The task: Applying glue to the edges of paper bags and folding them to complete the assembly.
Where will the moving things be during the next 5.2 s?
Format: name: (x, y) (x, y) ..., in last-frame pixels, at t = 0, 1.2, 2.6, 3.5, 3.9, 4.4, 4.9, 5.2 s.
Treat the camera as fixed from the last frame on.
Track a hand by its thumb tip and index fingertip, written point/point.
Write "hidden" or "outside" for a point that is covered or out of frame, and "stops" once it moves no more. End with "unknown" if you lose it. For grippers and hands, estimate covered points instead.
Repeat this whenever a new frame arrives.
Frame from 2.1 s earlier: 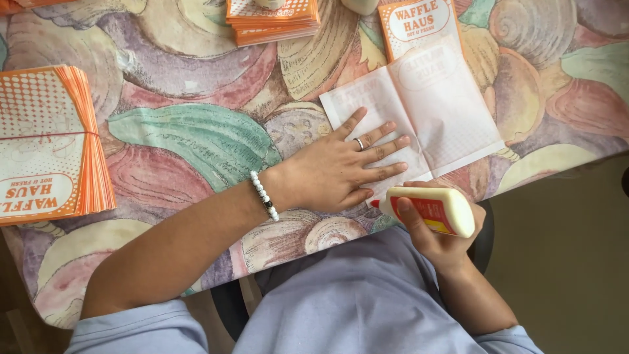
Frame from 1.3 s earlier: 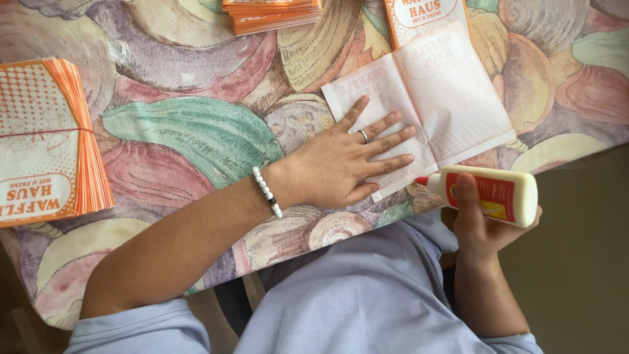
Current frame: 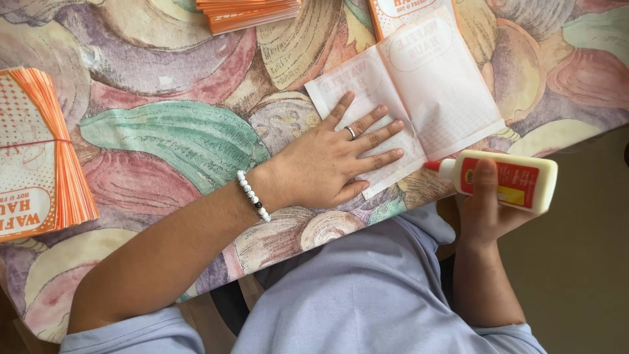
white glue bottle with red nozzle: (498, 179) (553, 191) (434, 214) (474, 196) (517, 181) (568, 168) (553, 101) (574, 102)
orange and white Waffle Haus paper bag: (405, 106) (406, 103) (404, 103) (404, 103) (404, 103) (404, 103) (417, 111) (415, 118)
left hand: (368, 187)/(404, 154) (410, 176)/(432, 140) (377, 185)/(405, 153) (378, 187)/(406, 152) (378, 188)/(407, 152) (378, 187)/(406, 153) (374, 185)/(396, 174) (375, 188)/(390, 177)
right hand: (490, 159)/(531, 147) (521, 177)/(544, 166) (404, 199)/(418, 199) (446, 179)/(450, 186) (499, 160)/(511, 166) (551, 148)/(584, 163) (533, 102)/outside (446, 118)/(478, 81)

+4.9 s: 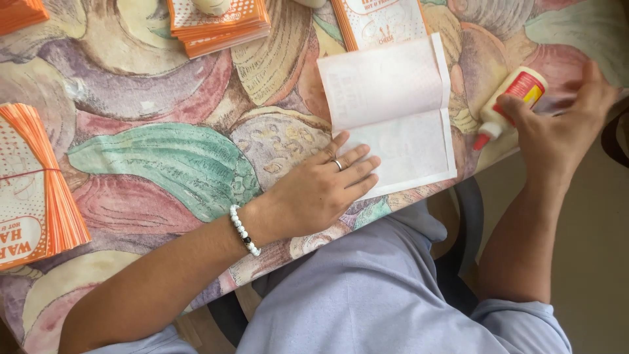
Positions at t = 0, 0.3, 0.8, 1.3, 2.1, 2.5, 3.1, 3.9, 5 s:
white glue bottle with red nozzle: (514, 100) (528, 105) stops
orange and white Waffle Haus paper bag: (388, 118) (390, 124) (401, 163) (414, 161) (423, 137) (409, 155) (396, 106) (433, 140) (430, 150)
left hand: (353, 192)/(374, 179) (354, 194)/(369, 182) (320, 162)/(316, 171) (399, 138)/(397, 130) (380, 132)/(385, 116) (377, 141)/(378, 128) (341, 94)/(344, 81) (367, 111)/(357, 110) (365, 108)/(363, 101)
right hand: (504, 100)/(587, 61) (419, 121)/(447, 85) (454, 168)/(458, 170) (521, 149)/(528, 41) (440, 140)/(536, 64) (446, 139)/(459, 127) (397, 177)/(455, 67) (477, 142)/(558, 79) (469, 139)/(540, 77)

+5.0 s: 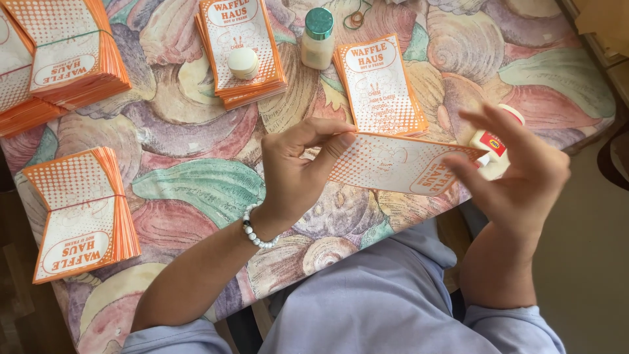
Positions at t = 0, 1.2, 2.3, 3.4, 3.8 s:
orange and white Waffle Haus paper bag: (403, 163) (411, 105) (545, 41) (536, 57) (536, 57)
orange and white Waffle Haus paper bag: (379, 87) (379, 87) (379, 87) (409, 93) (364, 117)
left hand: (352, 135)/(351, 130) (337, 125)/(340, 118) (382, 185)/(380, 134) (380, 162)/(374, 117) (362, 129)/(349, 107)
right hand: (441, 157)/(485, 107) (402, 134)/(411, 101) (529, 71)/(557, 48) (452, 121)/(455, 127) (386, 169)/(401, 172)

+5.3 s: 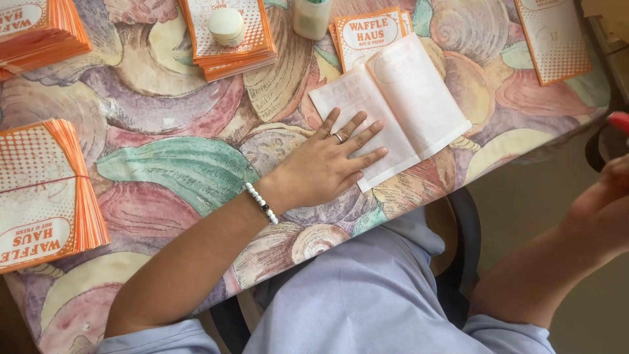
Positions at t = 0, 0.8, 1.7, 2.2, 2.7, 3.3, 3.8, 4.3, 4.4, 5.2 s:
white glue bottle with red nozzle: hidden (456, 171) (443, 179) (471, 168) (466, 172) (526, 154) (541, 162) (532, 161) stops
orange and white Waffle Haus paper bag: (391, 111) (390, 107) (390, 107) (390, 107) (390, 107) (380, 121) (381, 125) stops
left hand: (367, 176)/(388, 150) (369, 180)/(392, 152) (368, 181)/(390, 152) (367, 182)/(391, 151) (368, 180)/(390, 151) (378, 181)/(390, 143) (355, 153)/(363, 147) (367, 153)/(358, 161) (365, 143)/(359, 165) (293, 90)/(275, 101)

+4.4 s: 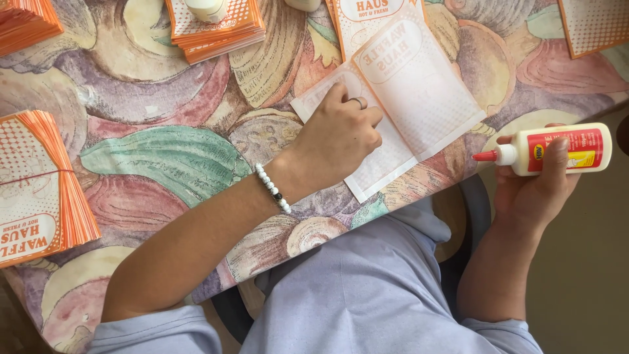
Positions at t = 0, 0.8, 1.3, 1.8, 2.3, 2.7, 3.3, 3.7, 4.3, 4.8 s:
white glue bottle with red nozzle: (555, 149) (553, 149) (554, 150) (554, 161) (465, 192) (446, 196) (465, 193) (479, 186) (429, 201) (451, 198)
orange and white Waffle Haus paper bag: (389, 110) (385, 111) (393, 116) (404, 133) (400, 105) stops
left hand: (365, 130)/(358, 155) (283, 73)/(264, 85) (321, 116)/(324, 69) (350, 170)/(389, 143) (370, 171)/(396, 150) (376, 183)/(396, 147) stops
right hand: (561, 139)/(550, 127) (559, 136)/(547, 126) (562, 146)/(548, 126) (543, 151)/(549, 136) (447, 180)/(461, 170) (425, 181)/(439, 178) (445, 173)/(457, 173) (459, 166)/(471, 164) (415, 186)/(430, 178) (441, 179)/(453, 171)

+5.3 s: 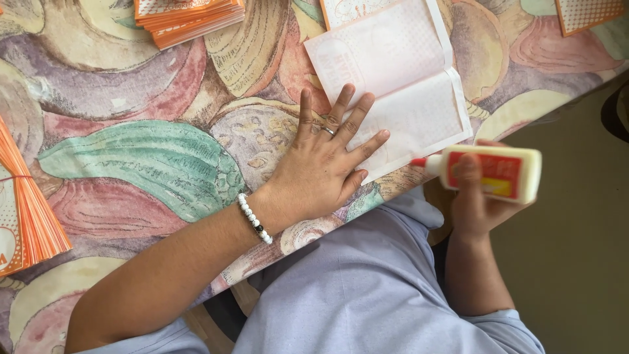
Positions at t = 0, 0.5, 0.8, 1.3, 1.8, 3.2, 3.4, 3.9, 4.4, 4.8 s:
white glue bottle with red nozzle: (486, 172) (530, 159) (521, 159) (543, 149) (558, 100) (576, 80) stops
orange and white Waffle Haus paper bag: (390, 88) (390, 88) (390, 88) (390, 88) (388, 92) (385, 177) (409, 125) (409, 104) (403, 134) (393, 141)
left hand: (368, 174)/(390, 134) (368, 175)/(390, 134) (368, 175)/(390, 134) (368, 175)/(390, 133) (359, 166)/(387, 151) (376, 152)/(373, 133) (369, 127)/(365, 133) (366, 129)/(358, 82) (360, 138)/(363, 122) (360, 138)/(356, 127)
right hand: (474, 152)/(484, 150) (516, 138)/(543, 144) (513, 139)/(526, 138) (539, 126)/(547, 127) (549, 89)/(544, 98) (422, 151)/(413, 155) (488, 97)/(510, 2) (439, 99)/(536, 10) (436, 131)/(546, 45) (373, 154)/(399, 102)

